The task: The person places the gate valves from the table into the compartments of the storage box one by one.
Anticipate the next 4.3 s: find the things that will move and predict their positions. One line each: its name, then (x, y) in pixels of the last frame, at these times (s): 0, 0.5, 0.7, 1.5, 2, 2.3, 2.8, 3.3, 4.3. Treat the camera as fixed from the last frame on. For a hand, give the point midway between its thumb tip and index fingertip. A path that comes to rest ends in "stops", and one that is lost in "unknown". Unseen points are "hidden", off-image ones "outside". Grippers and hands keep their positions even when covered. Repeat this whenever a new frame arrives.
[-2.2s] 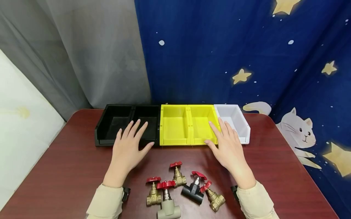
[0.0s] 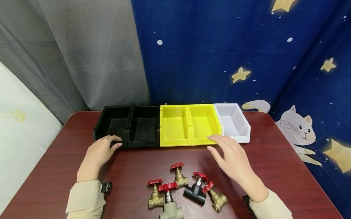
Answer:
brass gate valve with red handwheel: (216, 198) (216, 198) (216, 198) (217, 199) (217, 199) (217, 200) (222, 196) (229, 177) (236, 144)
right hand: (205, 144) (204, 168) (205, 177) (207, 204) (207, 203) (207, 203) (213, 199) (219, 179) (227, 145)

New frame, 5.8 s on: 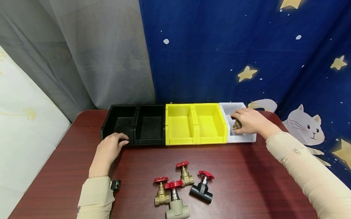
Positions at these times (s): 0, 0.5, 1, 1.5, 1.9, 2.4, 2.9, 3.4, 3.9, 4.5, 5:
right hand: (230, 124) (228, 126) (226, 127) (226, 128) (226, 127) (228, 125) (232, 122) (230, 129) (220, 141) (207, 155) (201, 166)

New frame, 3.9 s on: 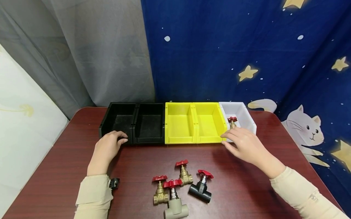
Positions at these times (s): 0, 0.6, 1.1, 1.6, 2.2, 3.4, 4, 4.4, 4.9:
black gate valve with red handwheel: (201, 187) (201, 187) (201, 187) (201, 187) (201, 186) (200, 187) (202, 180) (206, 171) (211, 163)
right hand: (219, 141) (207, 155) (201, 165) (196, 179) (193, 183) (194, 185) (195, 178) (199, 168) (203, 161)

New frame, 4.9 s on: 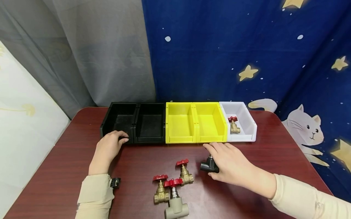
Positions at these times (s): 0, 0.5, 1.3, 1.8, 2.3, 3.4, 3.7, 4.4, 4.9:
black gate valve with red handwheel: (211, 163) (210, 155) (214, 139) (213, 132) (212, 128) (208, 123) (206, 124) stops
right hand: (203, 160) (203, 152) (208, 138) (208, 131) (207, 127) (202, 122) (200, 124) stops

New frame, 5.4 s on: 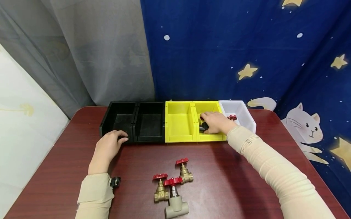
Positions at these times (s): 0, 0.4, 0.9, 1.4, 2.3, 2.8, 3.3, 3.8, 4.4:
right hand: (199, 125) (199, 124) (198, 120) (201, 120) (199, 134) (194, 142) (191, 148) (187, 156) (181, 167)

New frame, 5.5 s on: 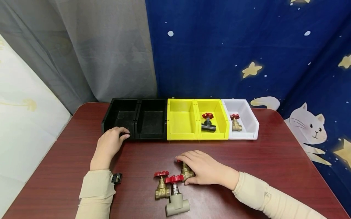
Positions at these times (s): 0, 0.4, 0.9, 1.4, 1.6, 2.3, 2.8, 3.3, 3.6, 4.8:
brass gate valve with red handwheel: (186, 169) (186, 169) (187, 168) (187, 166) (187, 163) (186, 149) (187, 136) (185, 125) (183, 122) (182, 119)
right hand: (177, 171) (177, 171) (178, 171) (179, 167) (179, 164) (177, 149) (178, 136) (177, 126) (176, 122) (175, 118)

